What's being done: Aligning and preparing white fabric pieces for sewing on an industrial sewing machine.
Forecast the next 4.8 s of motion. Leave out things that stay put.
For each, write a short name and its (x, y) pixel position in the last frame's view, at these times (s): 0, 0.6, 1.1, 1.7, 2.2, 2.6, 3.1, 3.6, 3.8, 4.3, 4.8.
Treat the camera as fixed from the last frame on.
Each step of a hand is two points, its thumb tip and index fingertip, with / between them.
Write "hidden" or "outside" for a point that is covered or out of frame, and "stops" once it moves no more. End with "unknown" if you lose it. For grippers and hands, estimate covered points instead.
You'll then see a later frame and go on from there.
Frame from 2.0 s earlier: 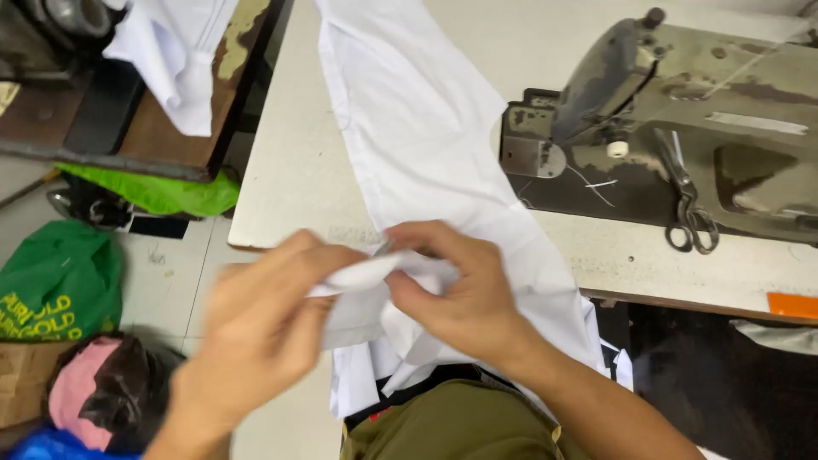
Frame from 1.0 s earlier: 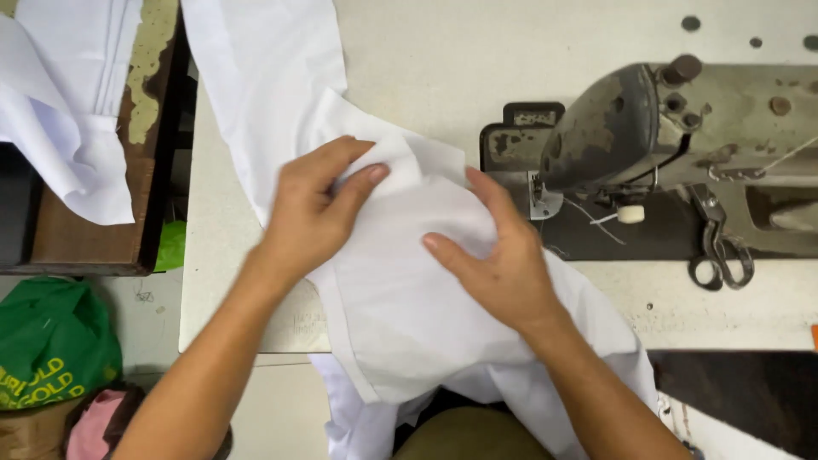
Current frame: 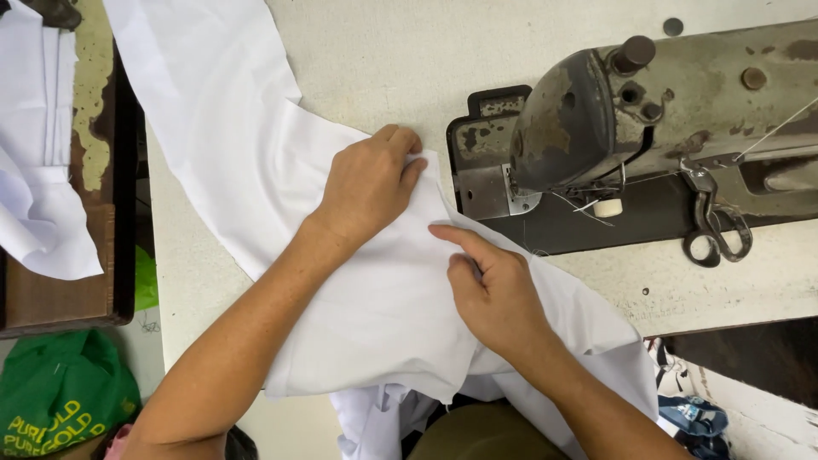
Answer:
white fabric sleeve piece: (377, 287) (383, 282) (370, 295) (365, 302) (381, 305) (391, 300) (381, 317) (386, 331) (400, 333) (416, 339) (342, 327)
large white shirt body fabric: (268, 172) (268, 172) (250, 196) (223, 228) (253, 239) (254, 252) (241, 275) (242, 283) (249, 292) (276, 294) (508, 374)
left hand: (414, 163)/(411, 152) (420, 162)/(423, 160) (414, 205)/(387, 151) (376, 219)/(376, 215) (396, 220)/(378, 216) (410, 227)/(377, 212) (373, 223)/(390, 233) (425, 251)/(398, 250) (428, 250)/(399, 240) (436, 257)/(437, 255) (394, 256)/(378, 222)
right hand: (463, 265)/(436, 240) (472, 267)/(451, 237) (437, 285)/(417, 255) (440, 289)/(417, 275) (461, 282)/(439, 264) (465, 276)/(440, 261) (470, 309)/(452, 284) (479, 308)/(458, 294) (491, 319)/(472, 293) (532, 318)/(515, 295) (572, 385)/(588, 342)

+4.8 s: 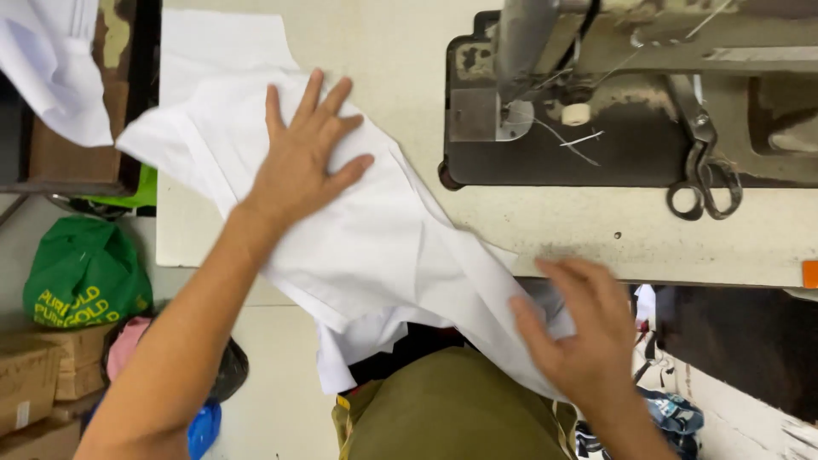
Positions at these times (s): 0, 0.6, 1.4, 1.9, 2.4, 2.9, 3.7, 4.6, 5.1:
white fabric sleeve piece: (313, 217) (289, 206) (277, 178) (300, 185) (320, 202) (322, 214) (336, 223) (294, 227) (285, 232)
large white shirt body fabric: (454, 275) (442, 259) (418, 256) (433, 178) (479, 284) (453, 210) (469, 232) (428, 212) (418, 224)
left hand: (371, 158)/(362, 126) (356, 146)/(346, 115) (363, 116)/(335, 120) (369, 130)/(371, 131) (396, 149)/(377, 143) (361, 154)/(331, 124) (373, 185)/(379, 162) (347, 200)/(355, 177) (334, 206)/(336, 184)
right hand: (516, 300)/(539, 262) (537, 203)/(547, 172) (390, 160)/(369, 149) (408, 204)/(389, 185) (448, 188)/(435, 177) (446, 259)/(428, 243) (525, 192)/(526, 198) (445, 229)/(451, 184) (454, 209)/(460, 178)

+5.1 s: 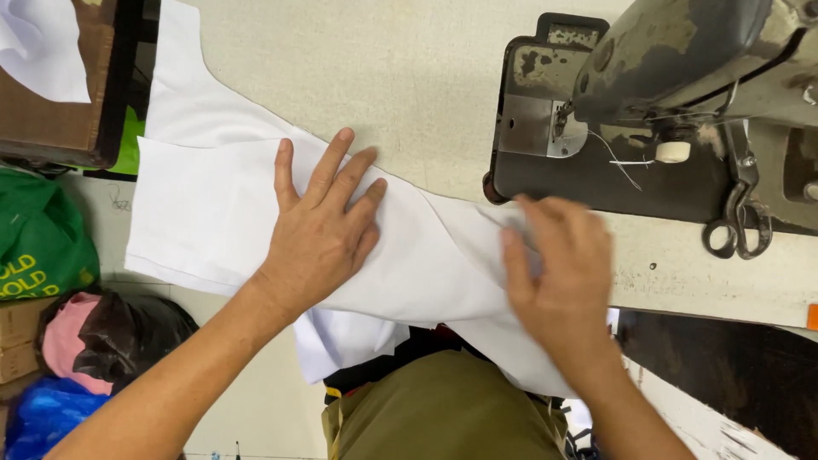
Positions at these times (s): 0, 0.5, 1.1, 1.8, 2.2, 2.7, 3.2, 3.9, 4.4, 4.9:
white fabric sleeve piece: (313, 236) (279, 225) (249, 224) (235, 213) (255, 206) (281, 219) (294, 219) (313, 216) (314, 210) (304, 209)
large white shirt body fabric: (467, 243) (442, 262) (411, 266) (392, 262) (403, 260) (427, 288) (446, 299) (467, 304) (473, 300) (464, 299)
left hand: (370, 212)/(376, 189) (351, 208)/(361, 191) (336, 187)/(341, 163) (337, 182)/(340, 161) (377, 171)/(336, 172) (357, 165)/(373, 188) (380, 198)/(370, 207) (408, 181)/(446, 188) (417, 189)/(441, 183) (434, 194)/(430, 197)
right hand: (509, 233)/(519, 200) (509, 227)/(506, 228) (405, 230)/(420, 214) (407, 211)/(382, 188) (391, 237)/(380, 199) (453, 216)/(420, 197) (458, 228)/(448, 197) (485, 173)/(498, 181) (506, 161)/(506, 151) (511, 155)/(509, 152)

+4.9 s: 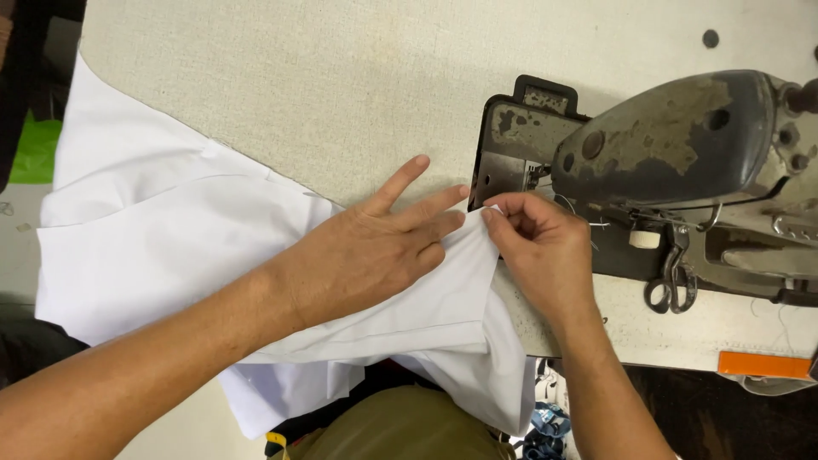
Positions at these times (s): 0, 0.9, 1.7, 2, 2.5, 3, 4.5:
white fabric sleeve piece: (268, 268) (245, 315) (344, 429) stops
large white shirt body fabric: (441, 364) (355, 370) (430, 304) (448, 293) (472, 336) (461, 313) (457, 269)
left hand: (413, 253)/(407, 255) (352, 189)/(367, 161) (514, 240)/(509, 178) (526, 158)/(510, 87) (477, 445)/(435, 454) (429, 391)/(436, 404) (408, 153)/(359, 75)
right hand: (488, 214)/(487, 210) (393, 280)/(408, 225) outside/(620, 453) (641, 459)/(642, 457) outside outside (530, 388)/(528, 390)

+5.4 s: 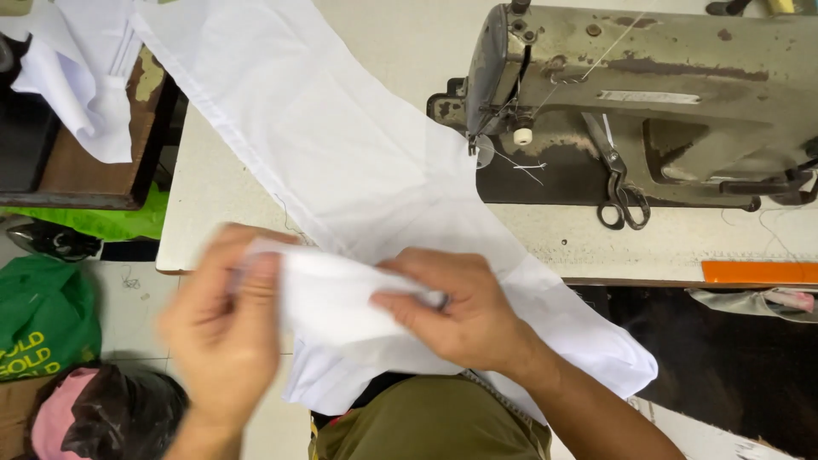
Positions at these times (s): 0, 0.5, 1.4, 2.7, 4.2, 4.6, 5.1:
white fabric sleeve piece: (345, 307) (384, 255) (404, 251) (397, 258) (421, 255) stops
large white shirt body fabric: (396, 198) (345, 139) (323, 171) (324, 163) (344, 176) stops
left hand: (272, 258)/(292, 251) (448, 129)/(433, 133) (437, 167)/(438, 166) (432, 157)/(423, 158) (459, 189)/(465, 157) (465, 197)/(464, 155) (464, 201)/(463, 160)
right hand: (377, 297)/(373, 283) (460, 247)/(466, 223) (482, 161)/(483, 151) (461, 197)/(451, 178) (495, 143)/(506, 140) (497, 152)/(515, 152) (709, 184)/(699, 183)

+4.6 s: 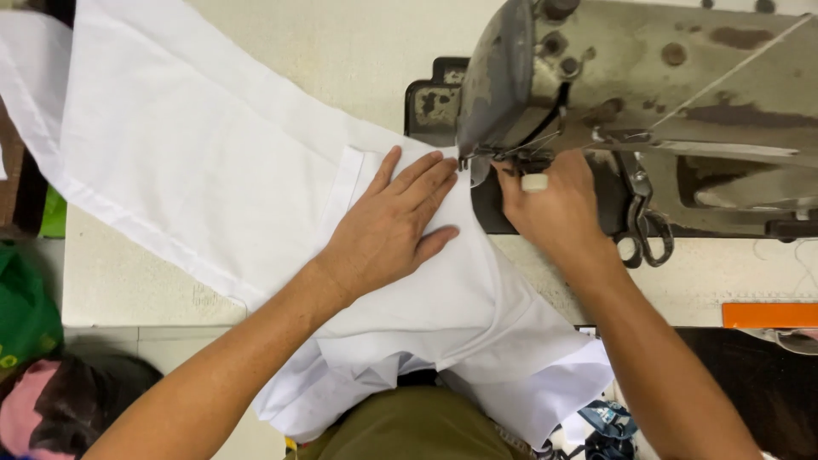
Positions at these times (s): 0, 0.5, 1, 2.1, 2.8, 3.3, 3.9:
white fabric sleeve piece: (403, 275) (400, 285) (399, 293) (397, 302) (400, 296) (363, 290) (387, 291)
large white shirt body fabric: (300, 204) (301, 215) (302, 210) (302, 214) (298, 213) (297, 188) (301, 189)
left hand: (456, 230)/(456, 174) (455, 239)/(455, 183) (470, 277)/(453, 216) (460, 267)/(449, 270) (467, 266)/(450, 273) (422, 241)/(410, 244) (461, 257)/(447, 261)
right hand: (497, 163)/(519, 163) (754, 214)/(742, 212) (491, 294)/(487, 250) (494, 304)/(484, 261) (492, 303)/(495, 271) (493, 299)/(475, 257) (493, 303)/(507, 281)

